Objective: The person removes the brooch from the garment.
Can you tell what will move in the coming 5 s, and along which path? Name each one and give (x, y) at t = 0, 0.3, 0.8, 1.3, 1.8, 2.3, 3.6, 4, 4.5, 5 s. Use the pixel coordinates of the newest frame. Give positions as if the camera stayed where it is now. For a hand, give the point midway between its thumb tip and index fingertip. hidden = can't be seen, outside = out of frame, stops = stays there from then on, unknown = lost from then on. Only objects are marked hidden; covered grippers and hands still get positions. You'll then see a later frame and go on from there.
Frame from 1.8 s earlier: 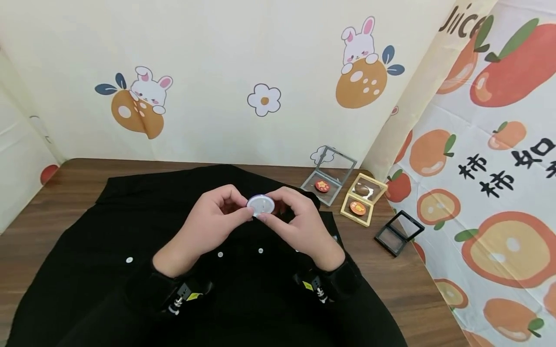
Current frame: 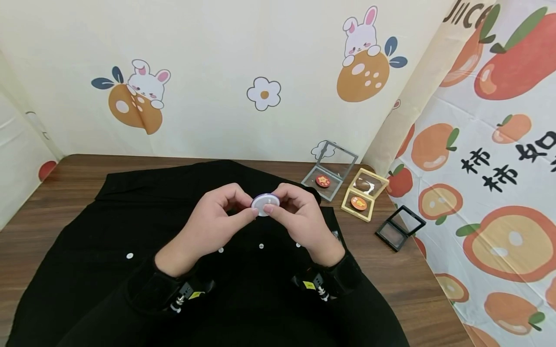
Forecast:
round badge brooch: (265, 204) (265, 204) (262, 205) (263, 207) (266, 212) (271, 220) (312, 226) (352, 224) (386, 226) (391, 229)
left hand: (255, 212) (253, 209) (251, 208) (253, 209) (256, 214) (262, 221) (246, 215) (243, 220) (242, 223) (241, 225)
right hand: (265, 207) (264, 206) (261, 206) (266, 199) (264, 207) (268, 220) (308, 231) (346, 228) (383, 232) (392, 228)

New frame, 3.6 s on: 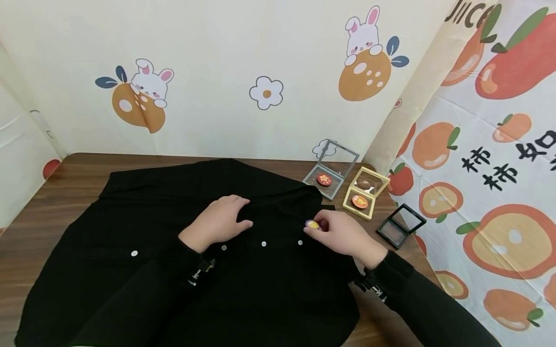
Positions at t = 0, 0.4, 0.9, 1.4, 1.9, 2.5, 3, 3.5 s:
round badge brooch: (314, 225) (353, 222) (387, 224) (391, 227) stops
left hand: (249, 213) (245, 218) (244, 222) stops
right hand: (310, 229) (348, 226) (384, 230) (393, 226) (396, 228) (393, 225) (397, 229) (397, 229)

